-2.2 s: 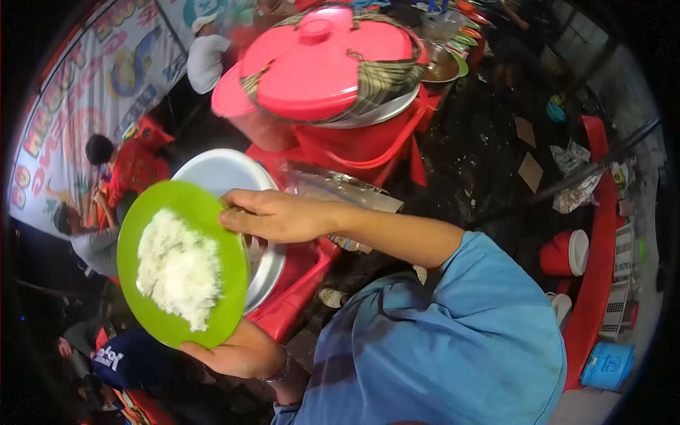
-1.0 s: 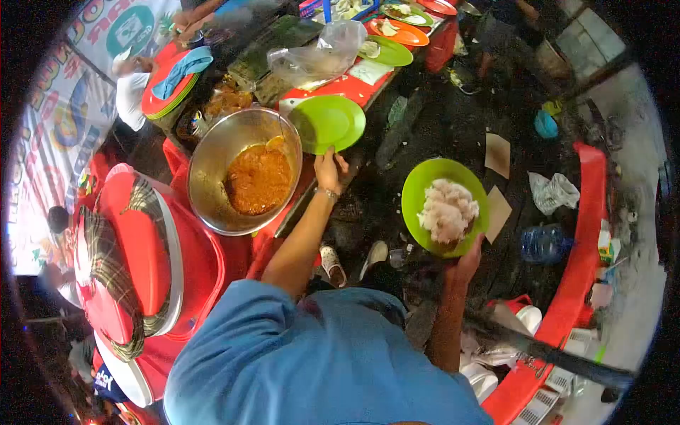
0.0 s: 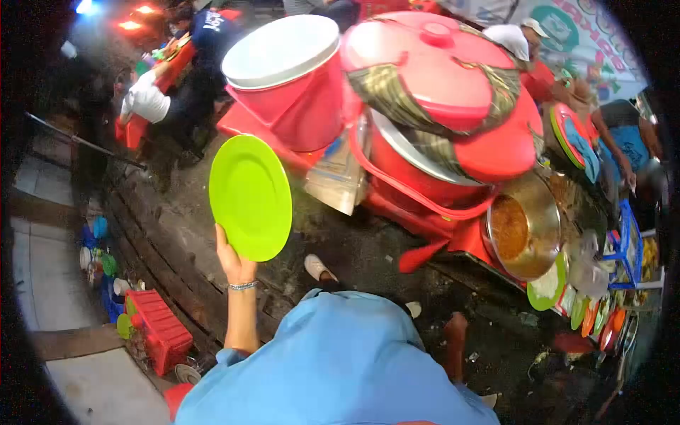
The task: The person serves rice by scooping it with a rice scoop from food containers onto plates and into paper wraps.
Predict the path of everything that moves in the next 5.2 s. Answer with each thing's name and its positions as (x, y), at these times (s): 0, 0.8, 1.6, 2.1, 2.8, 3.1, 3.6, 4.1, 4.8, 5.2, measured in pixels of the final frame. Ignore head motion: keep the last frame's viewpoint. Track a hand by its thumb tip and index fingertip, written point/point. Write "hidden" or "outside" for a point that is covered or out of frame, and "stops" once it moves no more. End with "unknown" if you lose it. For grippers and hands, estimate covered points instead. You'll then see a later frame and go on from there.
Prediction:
green plate: (251, 198) (222, 34) (247, 11) (250, 14) (243, 11) (250, 12) (254, 14) (252, 11) (252, 18) (250, 8)
purple rice scoop: hidden (269, 78) (342, 92) (293, 134) (297, 16) (282, 29) (291, 44) (335, 48) (292, 141) (310, 78)
left hand: (217, 222)/(232, 204) (199, 48)/(208, 42) (239, 16)/(249, 14) (239, 17)/(250, 13) (233, 16)/(246, 14) (241, 17)/(254, 15) (243, 18)/(258, 16) (235, 18)/(248, 13) stops
right hand: (447, 315)/(448, 316) (292, 49)/(292, 49) (308, 86)/(312, 82) (289, 119)/(291, 122) (262, 14)/(268, 6) (250, 25)/(258, 6) (261, 26)/(259, 10) (291, 27)/(298, 24) (274, 95)/(279, 99) (266, 25)/(266, 29)

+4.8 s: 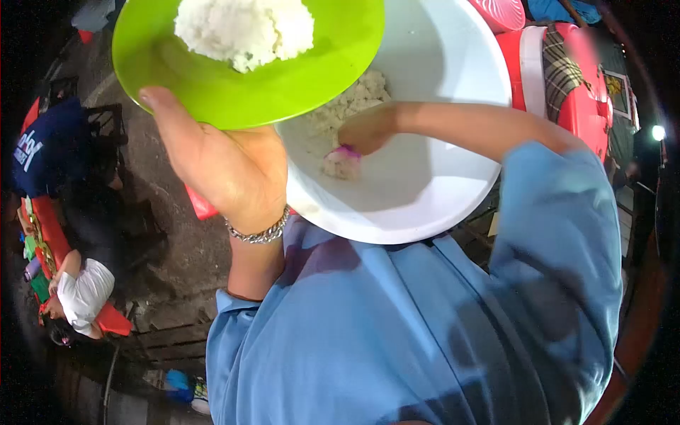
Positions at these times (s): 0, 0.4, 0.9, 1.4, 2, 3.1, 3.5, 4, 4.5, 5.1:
green plate: (249, 42) (243, 8) (282, 7) (280, 4) (306, 15) (246, 7) (190, 41) (217, 340) (232, 333) (308, 276)
purple rice scoop: (344, 155) (418, 103) (386, 10) (396, 50) (335, 12) (401, 66) (339, 116) (339, 116) hidden hidden
pink lid with plaid cloth: (578, 96) (578, 96) (578, 96) (578, 96) (578, 96) (578, 96) (566, 111) (516, 127) (451, 95) (451, 95)
left hand: (147, 100)/(169, 42) (148, 92)/(178, 36) (169, 76)/(209, 23) (161, 78)/(198, 23) (181, 53)/(226, 4) (160, 99)/(171, 53) (150, 172)/(130, 128) (248, 349)/(233, 370) (245, 374)/(230, 355) (328, 294)/(318, 298)
right hand: (356, 152)/(361, 149) (486, 119)/(481, 126) (453, 87)/outside (487, 127)/(463, 42) (458, 63)/outside (502, 120)/(503, 97) (598, 93)/(604, 89) (604, 119)/(598, 93) (584, 142)/(588, 105) (554, 160)/(548, 159)

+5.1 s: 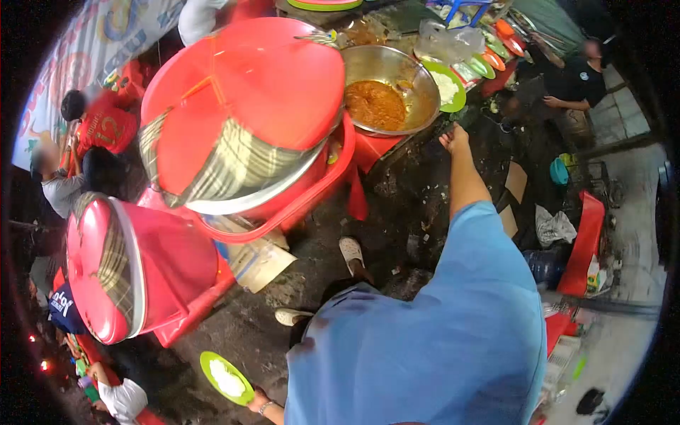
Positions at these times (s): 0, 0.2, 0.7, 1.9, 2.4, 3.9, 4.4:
green plate: (444, 87) (445, 87) (484, 101) (132, 368) (107, 315) (176, 76) (230, 23)
green plate: (226, 378) (231, 372) (227, 386) (183, 424) (98, 355) (147, 65) (213, 13)
left hand: (248, 391)/(246, 395) (253, 390)/(250, 393) (243, 408)/(239, 397) outside (109, 374)/(109, 367) (136, 76)/(141, 74) (201, 22)/(206, 21)
right hand: (453, 119)/(448, 125) (451, 108)/(448, 112) (495, 133)/(490, 125) (143, 345)/(142, 344) (126, 307)/(126, 305) (185, 98)/(190, 96) (242, 34)/(244, 34)

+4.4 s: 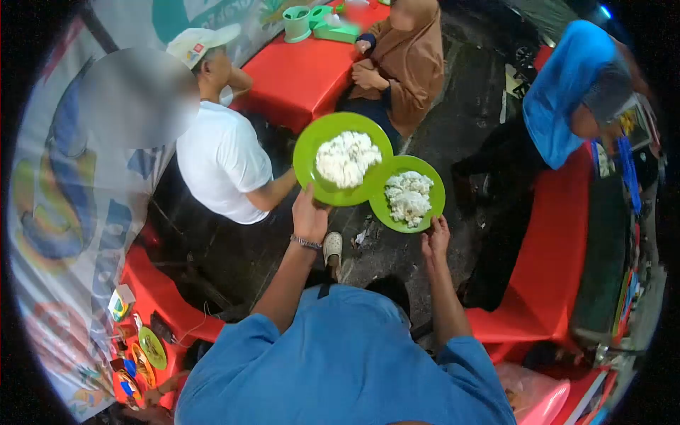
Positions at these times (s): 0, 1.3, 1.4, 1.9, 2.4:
green plate: (407, 194) (338, 60) (341, 59) (341, 59) hidden
green plate: (343, 159) (294, 90) (297, 88) (297, 88) hidden
left hand: (311, 188)/(317, 179) (286, 111)/(288, 112) (290, 112)/(293, 114) (389, 239)/(393, 231) (414, 336)/(417, 332)
right hand: (435, 218)/(434, 213) (348, 73)/(349, 71) (351, 77)/(352, 76) (465, 271)/(463, 272) (383, 408)/(383, 403)

